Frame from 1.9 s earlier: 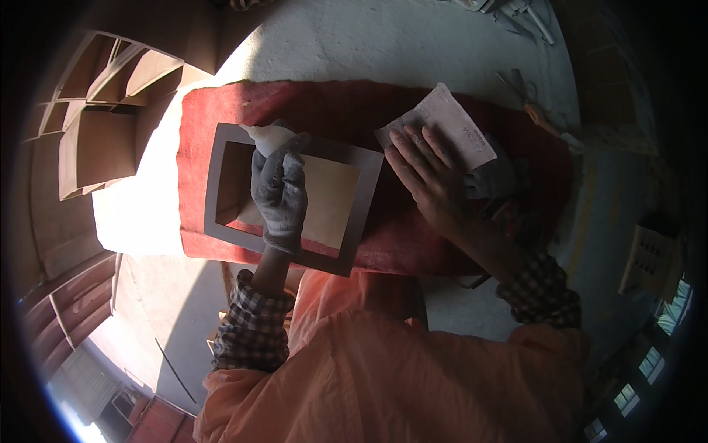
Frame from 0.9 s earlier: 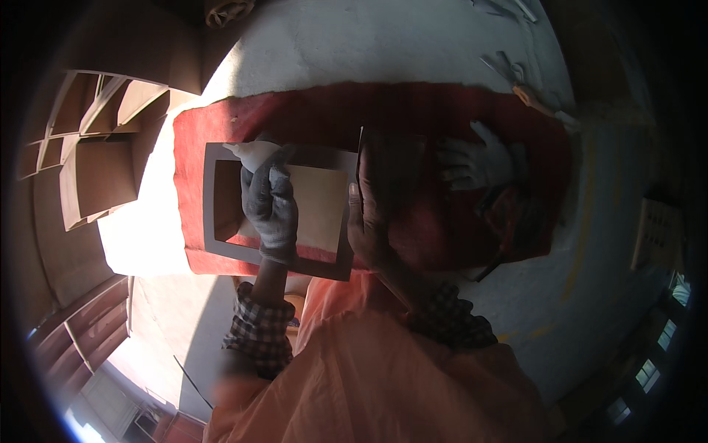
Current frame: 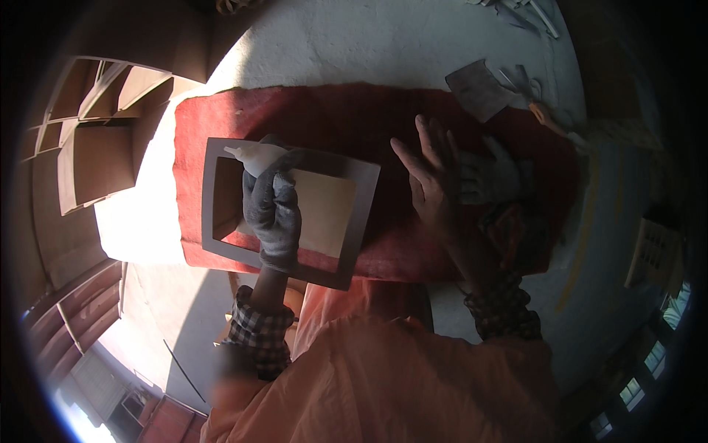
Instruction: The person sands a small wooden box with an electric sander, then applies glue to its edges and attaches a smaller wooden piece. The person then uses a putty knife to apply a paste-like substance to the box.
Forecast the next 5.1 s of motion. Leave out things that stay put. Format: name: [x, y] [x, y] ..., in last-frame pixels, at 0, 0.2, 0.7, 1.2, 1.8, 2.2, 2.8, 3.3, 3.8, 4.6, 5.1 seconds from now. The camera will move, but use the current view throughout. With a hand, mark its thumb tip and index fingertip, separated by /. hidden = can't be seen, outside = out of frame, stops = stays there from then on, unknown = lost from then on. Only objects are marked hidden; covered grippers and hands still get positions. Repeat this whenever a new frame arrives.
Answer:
white plastic glue bottle: [259, 157] [258, 160] [258, 162] [261, 162] [372, 264] [410, 204] [418, 197] stops
left hand: [287, 177]/[290, 156] [286, 176]/[288, 157] [286, 177]/[290, 161] [289, 177]/[294, 162] [381, 305]/[394, 279] [340, 278]/[349, 261] [343, 263]/[340, 239] [340, 258]/[341, 239] [340, 257]/[337, 235] [341, 260]/[341, 239] [342, 260]/[341, 239]
right hand: [406, 168]/[392, 142] [374, 177]/[370, 158] [382, 169]/[370, 163] [384, 172]/[373, 163] [371, 277]/[373, 219] [408, 219]/[410, 193] [416, 203]/[418, 185] stops

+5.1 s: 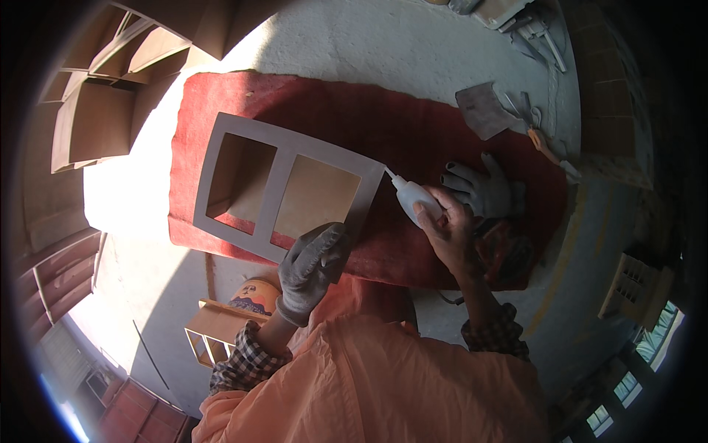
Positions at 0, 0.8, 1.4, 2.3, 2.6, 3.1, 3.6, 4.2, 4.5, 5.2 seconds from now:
white plastic glue bottle: [416, 200] [415, 200] [414, 199] [415, 198] [415, 198] [417, 200] [313, 233] [260, 133] [270, 135] [274, 129]
sheet of sandpaper: [486, 110] [486, 110] [486, 110] [486, 110] [486, 110] [486, 110] [486, 110] [491, 105] [434, 162] [449, 129]
left hand: [334, 252]/[338, 231] [333, 253]/[338, 231] [335, 254]/[339, 232] [334, 253]/[339, 231] [334, 252]/[338, 231] [336, 262]/[333, 232] [336, 260]/[340, 237] [283, 162]/[289, 134] [291, 162]/[298, 136] [301, 156]/[306, 131]
right hand: [414, 205]/[418, 191] [415, 204]/[418, 189] [414, 204]/[418, 189] [415, 203]/[419, 188] [415, 203]/[418, 187] [419, 206]/[416, 188] [376, 213]/[380, 170] [462, 101]/[469, 89] [395, 202]/[384, 174] [406, 171]/[396, 144]

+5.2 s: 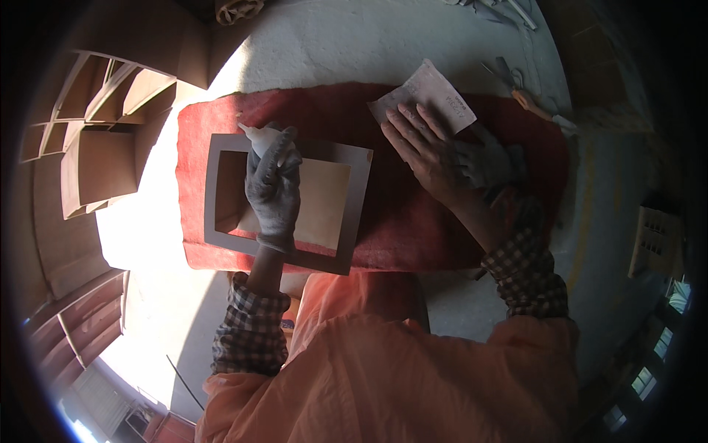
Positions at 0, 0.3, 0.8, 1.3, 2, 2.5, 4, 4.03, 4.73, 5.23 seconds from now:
sheet of sandpaper: [426, 105] [411, 113] [379, 143] [415, 111] [396, 119] [413, 113] [413, 107] [419, 101] [411, 109] [467, 78]
right hand: [396, 156]/[381, 132] [391, 161]/[373, 140] [361, 174]/[364, 150] [393, 162]/[375, 142] [392, 169]/[375, 152] [397, 166]/[379, 148] [395, 168]/[380, 148] [397, 164]/[382, 144] [398, 169]/[376, 151] [416, 120]/[405, 84]

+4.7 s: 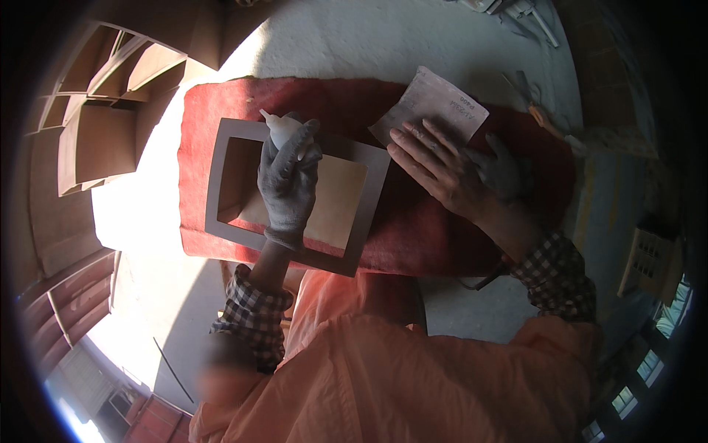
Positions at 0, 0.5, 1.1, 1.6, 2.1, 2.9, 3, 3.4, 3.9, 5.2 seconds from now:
small wooden box with two openings: [298, 194] [298, 196] [296, 196] [298, 194] [298, 194] [278, 192] [279, 193] [279, 193] [279, 193] [276, 209]
white plastic glue bottle: [283, 131] [281, 133] [277, 136] [278, 139] [278, 139] [333, 163] [357, 189] [391, 233] [383, 268] [502, 0]
sheet of sandpaper: [431, 113] [489, 88] stops
left hand: [309, 151]/[316, 124] [308, 158]/[312, 128] [301, 158]/[308, 130] [303, 159]/[306, 131] [303, 159]/[307, 131] [359, 206]/[361, 178] [375, 237]/[384, 207] [286, 254]/[331, 184] [331, 299]/[373, 258] [269, 218]/[243, 204]
right hand: [413, 172]/[393, 152] [435, 125]/[430, 87] [380, 169]/[374, 153] [388, 160]/[375, 155] [388, 162]/[376, 155] [374, 199]/[381, 132] [365, 224]/[378, 141] [387, 255]/[388, 209] [385, 285]/[377, 244] [503, 7]/outside

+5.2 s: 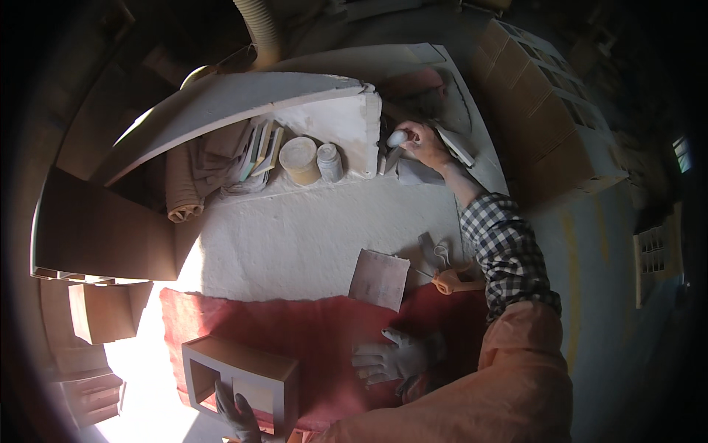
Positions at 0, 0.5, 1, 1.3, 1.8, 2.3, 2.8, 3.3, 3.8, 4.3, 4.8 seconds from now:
left hand: [235, 396]/[216, 385] [234, 396]/[215, 385] [240, 395]/[216, 380] [247, 394]/[219, 378] [246, 409]/[216, 398] [221, 397]/[195, 385] [219, 399]/[196, 387] [220, 398]/[198, 386] [220, 398]/[199, 386] [220, 402]/[200, 389] [218, 405]/[199, 392]
right hand: [400, 147]/[395, 133] [404, 142]/[395, 130] [409, 126]/[410, 121] [433, 138]/[434, 129] [300, 374]/[296, 358] [297, 369]/[291, 369] [302, 384]/[299, 372] [302, 377]/[299, 372] [302, 375]/[300, 371] [298, 376]/[298, 374] [320, 163]/[296, 136]

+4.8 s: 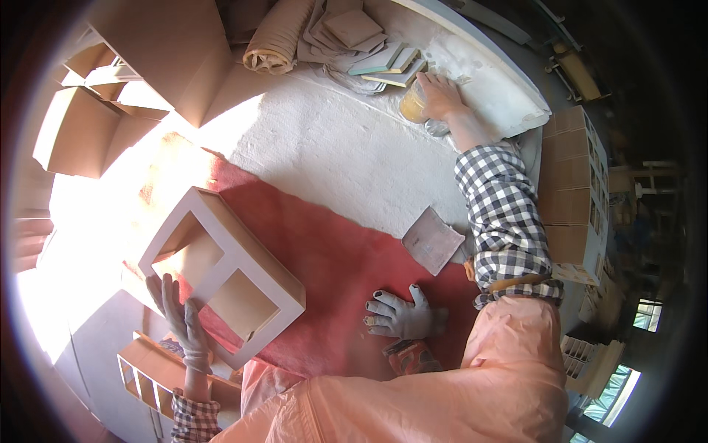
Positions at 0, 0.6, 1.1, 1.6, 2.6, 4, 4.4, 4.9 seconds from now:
round yellow putty tub: [418, 104] [349, 177] [341, 184] [372, 192] stops
small flat putty scraper: hidden hidden [460, 365] [451, 362] [340, 361] [352, 375] [363, 381] [370, 377]
left hand: [184, 304]/[162, 277] [179, 295]/[160, 270] [311, 203]/[305, 153] [288, 207]/[280, 165] [333, 382]/[342, 358] [332, 395]/[336, 383] [340, 397]/[347, 388] [344, 393]/[354, 385]
right hand: [423, 111]/[418, 75] [346, 193]/[351, 157] [336, 190]/[347, 178] [452, 361]/[453, 357] [344, 378]/[346, 365] [352, 381]/[344, 373] [366, 384]/[355, 377] [448, 407]/[448, 399]

